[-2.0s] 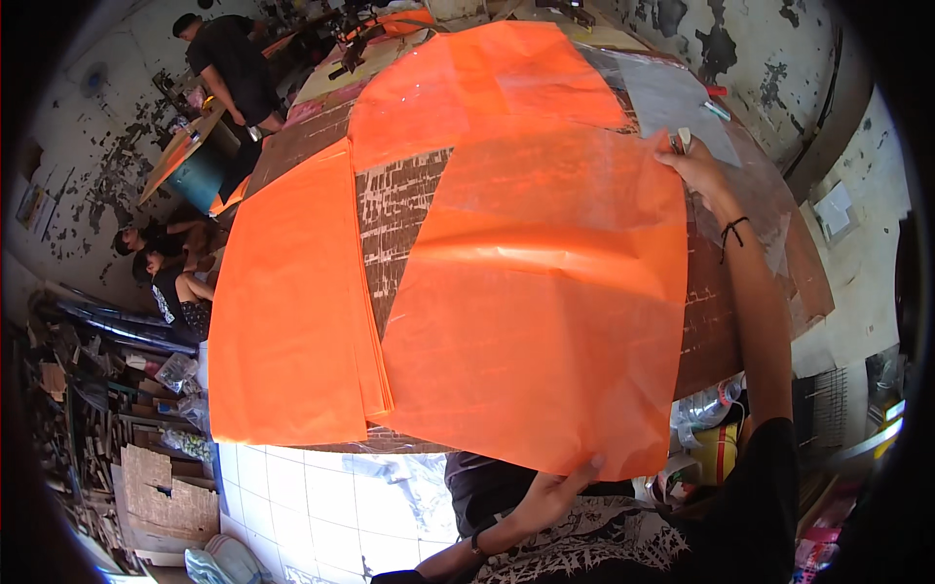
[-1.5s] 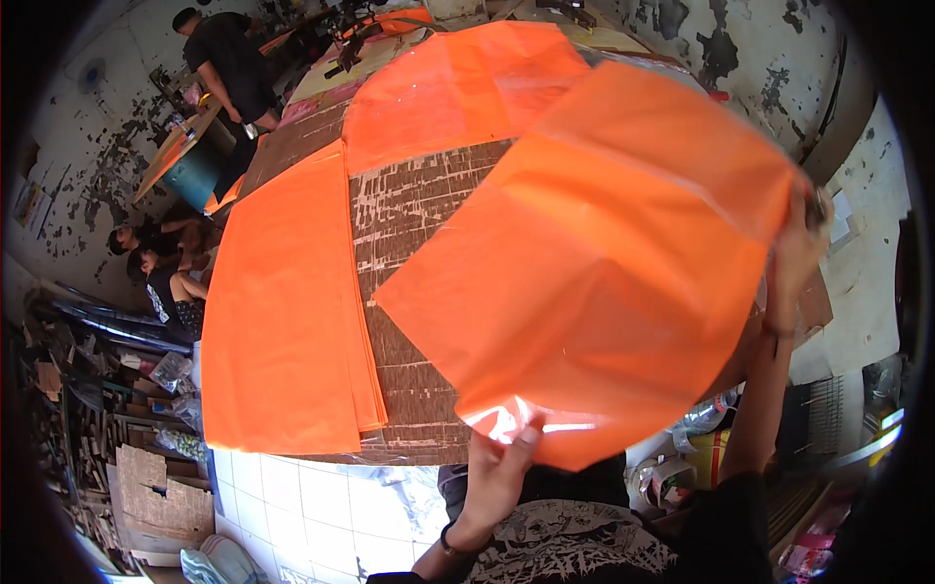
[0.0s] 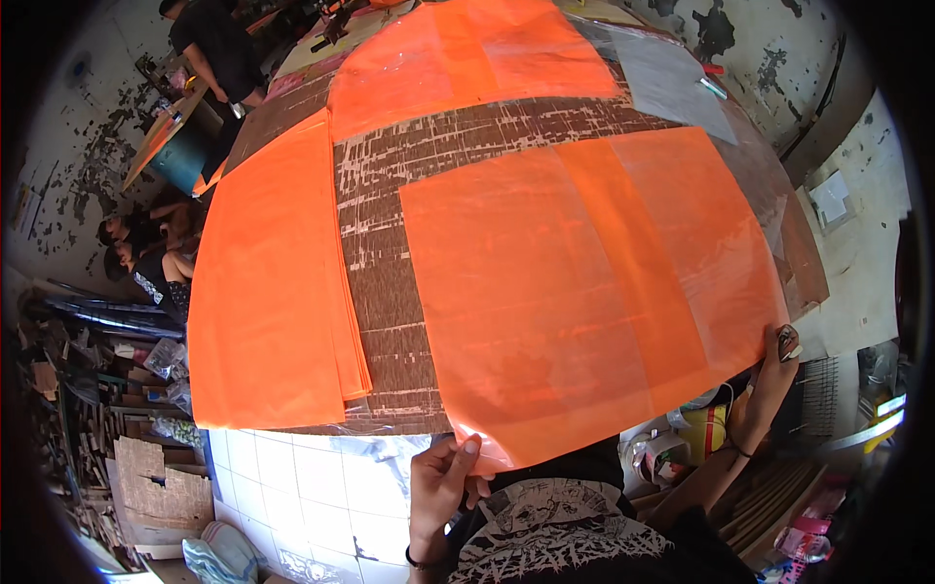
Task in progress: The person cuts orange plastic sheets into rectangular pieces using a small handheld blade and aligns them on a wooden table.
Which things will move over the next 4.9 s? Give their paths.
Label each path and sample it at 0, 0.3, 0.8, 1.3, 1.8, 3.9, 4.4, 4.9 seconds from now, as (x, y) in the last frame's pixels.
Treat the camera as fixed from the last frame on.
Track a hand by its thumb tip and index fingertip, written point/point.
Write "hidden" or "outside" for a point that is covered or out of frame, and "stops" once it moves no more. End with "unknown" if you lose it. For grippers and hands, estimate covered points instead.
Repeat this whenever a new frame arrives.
orange plastic sheet with clear overlays: (592, 277) (593, 281) (585, 286) (589, 296) (576, 318) (582, 309) (602, 300) outside
small metal hand tool with white tip: (787, 343) (787, 338) (775, 370) (594, 465) (566, 474) (753, 393) (827, 350) (782, 41)
left hand: (470, 434)/(482, 441) (471, 434)/(493, 439) (463, 441)/(489, 441) (478, 440)/(504, 443) (526, 456)/(541, 451) (495, 444)/(504, 436) (334, 391)/(359, 348) (154, 40)/(184, 5)
right hand: (775, 321)/(774, 330) (772, 318)/(773, 330) (765, 351)/(758, 362) (615, 448)/(591, 440) (576, 459)/(562, 448) (784, 373)/(757, 356) (820, 316)/(819, 307) (792, 11)/(786, 3)

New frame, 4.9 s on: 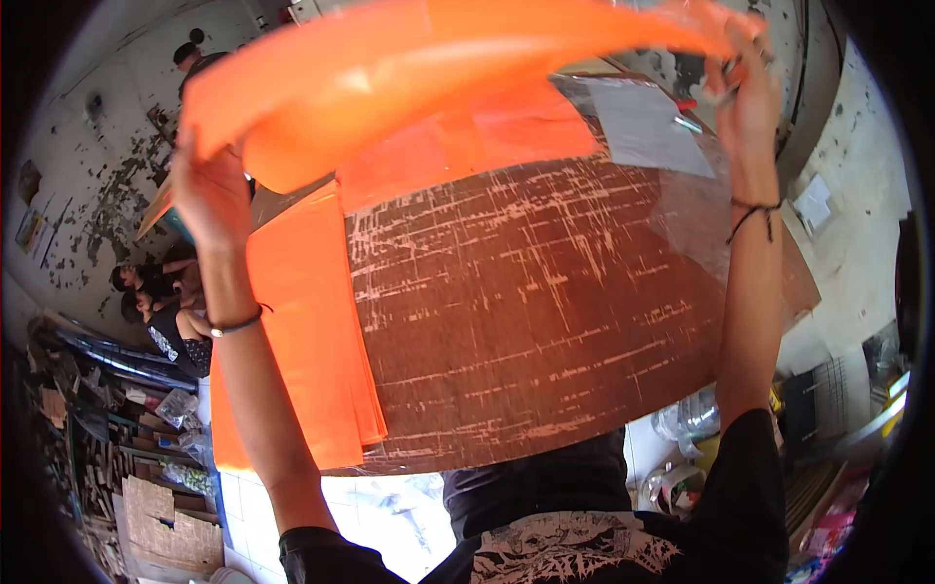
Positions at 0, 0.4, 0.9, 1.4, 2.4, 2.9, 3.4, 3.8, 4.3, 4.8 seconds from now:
orange plastic sheet with clear overlays: (438, 66) (459, 130) (464, 129) (462, 124) (473, 137) (465, 133) stops
plain orange plastic sheet: (304, 321) (304, 321) (304, 321) (304, 321) (304, 321) (304, 321) (304, 321) (304, 321) (283, 324) (297, 327)
small metal hand tool with white tip: (726, 73) (620, 130) (608, 143) (603, 145) (607, 146) (624, 147) (627, 147) (623, 144) (553, 157) (562, 260)
left hand: (188, 128)/(211, 96) (329, 190)/(338, 184) (329, 171)/(342, 177) (326, 152)/(330, 157) (385, 163)/(370, 155) (622, 200)/(615, 175) (637, 223)/(623, 216) (382, 438)/(349, 371) (335, 431)/(323, 410) (250, 366)/(255, 366)
right hand: (731, 38)/(726, 32) (595, 123)/(596, 124) (594, 136)/(597, 136) (584, 135)/(591, 134) (592, 134)/(599, 137) (615, 126)/(619, 136) (615, 125)/(617, 133) (607, 125)/(612, 131) (532, 154)/(539, 148) (549, 255)/(554, 245)

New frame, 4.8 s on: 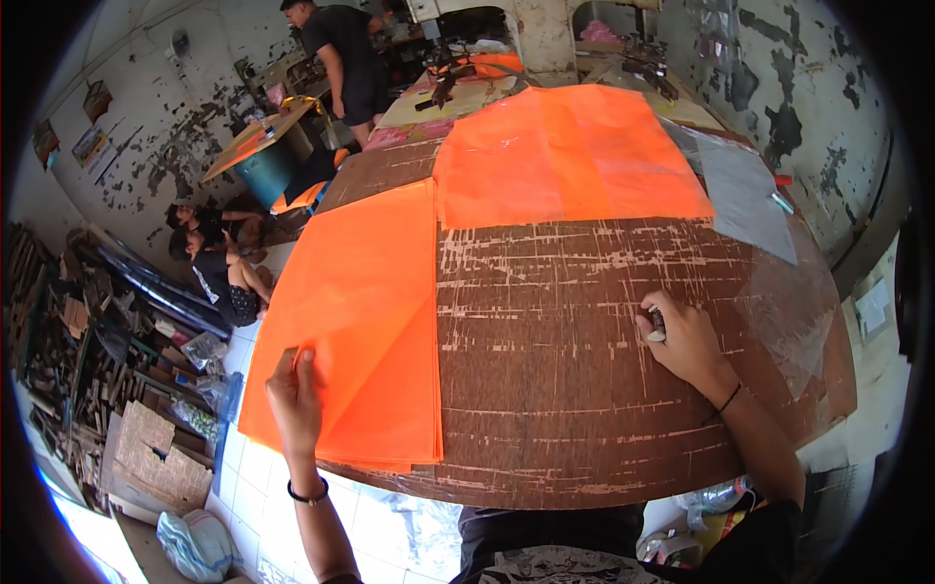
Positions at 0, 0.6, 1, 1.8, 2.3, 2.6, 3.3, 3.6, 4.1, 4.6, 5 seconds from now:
plain orange plastic sheet: (365, 321) (400, 342) (463, 358) (609, 365) (612, 355) (611, 340) (615, 348) (605, 351) (616, 361) stops
small metal hand tool with white tip: (656, 324) (659, 362) (653, 377) (786, 276) (782, 232) (745, 205) (804, 392) (769, 402) (813, 375) (796, 365) (826, 342)
left hand: (309, 353)/(313, 354) (496, 421)/(489, 412) (611, 473)/(607, 416) (519, 466)/(503, 409) (433, 408)/(424, 369) (418, 418)/(409, 379) (525, 457)/(510, 387) (526, 473)/(507, 402) (507, 441)/(503, 379) (494, 268)/(481, 240) (498, 273)/(470, 232)
right hand: (645, 316)/(653, 306) (632, 364)/(641, 347) (618, 397)/(628, 374) (772, 278)/(778, 263) (769, 231)/(774, 219) (736, 207)/(738, 194) (795, 384)/(808, 364) (760, 390)/(774, 360) (804, 368)/(817, 352) (788, 356)/(797, 340) (815, 330)/(828, 318)

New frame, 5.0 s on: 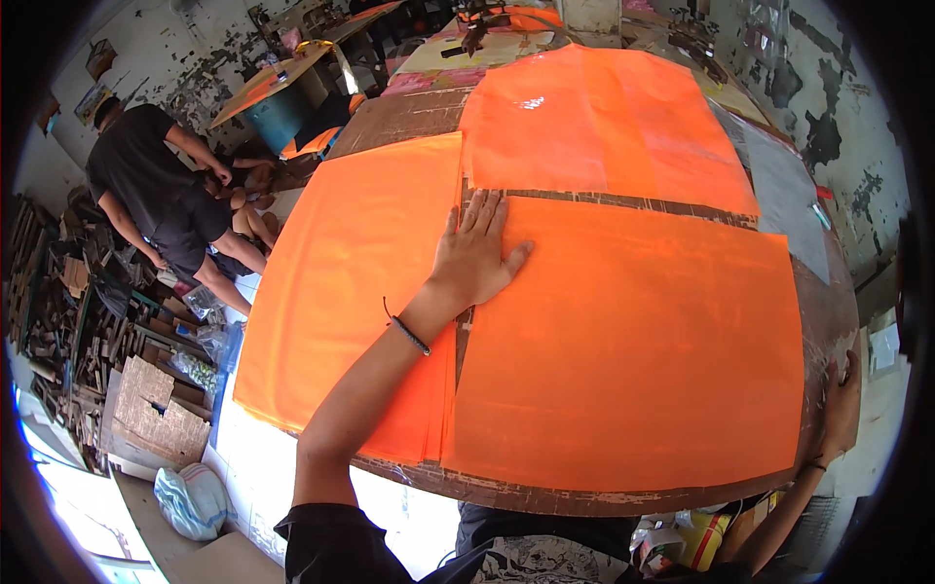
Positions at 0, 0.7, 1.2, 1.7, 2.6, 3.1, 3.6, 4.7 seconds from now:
clear plastic film: (830, 321) (830, 340) (886, 321) (769, 346) (568, 353) (584, 356) (581, 348) (566, 353)
small metal hand tool with white tip: (843, 372) (873, 362) (895, 352) (808, 377) (616, 294) (583, 264) (577, 273) (549, 275)
left hand: (527, 243)/(500, 192) (531, 243)/(500, 190) (755, 327)/(746, 275) (677, 265)/(671, 247) (517, 465)/(499, 411) (504, 357)/(498, 320) (509, 207)/(502, 204) (500, 192)/(497, 184)
right hand: (837, 357)/(849, 348) (856, 348)/(861, 340) (896, 336)/(899, 328) (796, 359)/(806, 341) (595, 296)/(609, 271) (557, 264)/(556, 231) (553, 266)/(558, 239) (527, 265)/(533, 244)

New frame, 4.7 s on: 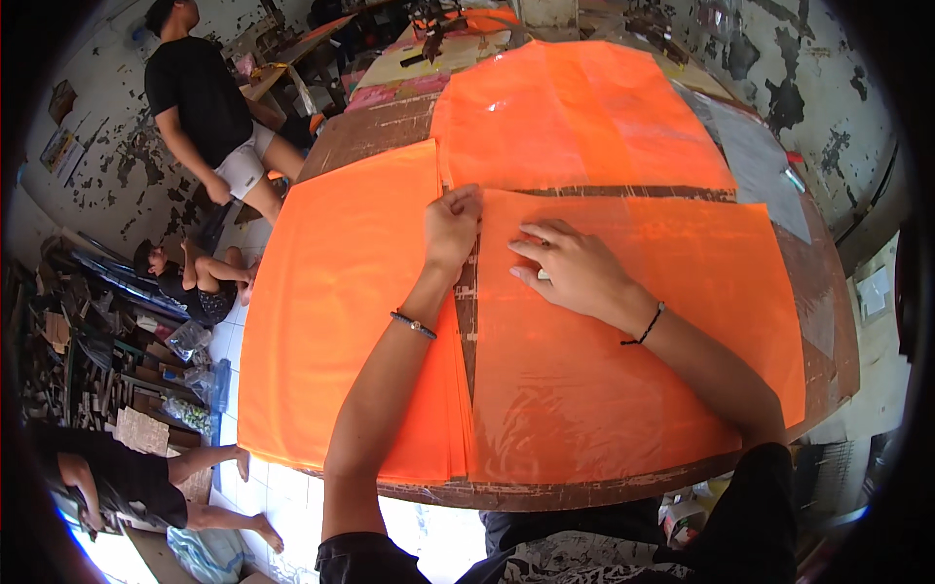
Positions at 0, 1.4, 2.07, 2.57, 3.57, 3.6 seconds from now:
small metal hand tool with white tip: (544, 273) (542, 274) (524, 183) stops
right hand: (521, 266)/(523, 245) (524, 267)/(525, 247) (503, 190)/(511, 185) stops

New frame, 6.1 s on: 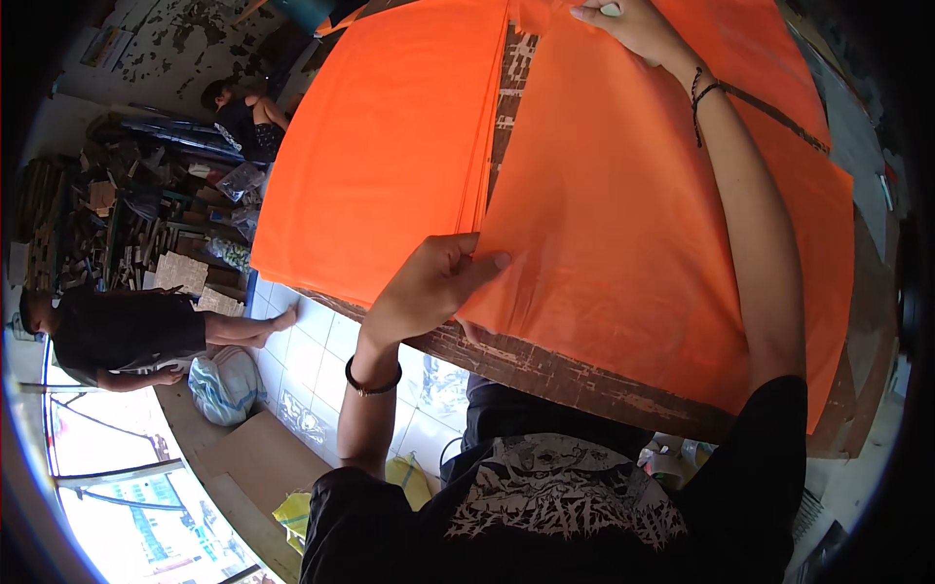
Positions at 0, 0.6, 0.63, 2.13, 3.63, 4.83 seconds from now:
plain orange plastic sheet: (672, 241) (697, 248) (698, 248) (690, 261) (687, 280) (675, 292)
clear plastic film: (606, 219) (643, 237) (644, 238) (632, 250) (631, 267) (628, 285)
small metal hand tool with white tip: (609, 9) (583, 32) (581, 33) (637, 65) hidden hidden
left hand: (501, 260)/(478, 279) (549, 347)/(561, 349) (552, 353)/(563, 354) (543, 76)/(552, 87) (549, 117)/(543, 111) (519, 371)/(518, 388)
right hand: (575, 16)/(589, 27) (546, 42)/(561, 45) (550, 47)/(567, 51) (613, 86)/(627, 78) (706, 106)/(709, 103) (707, 104)/(714, 100)

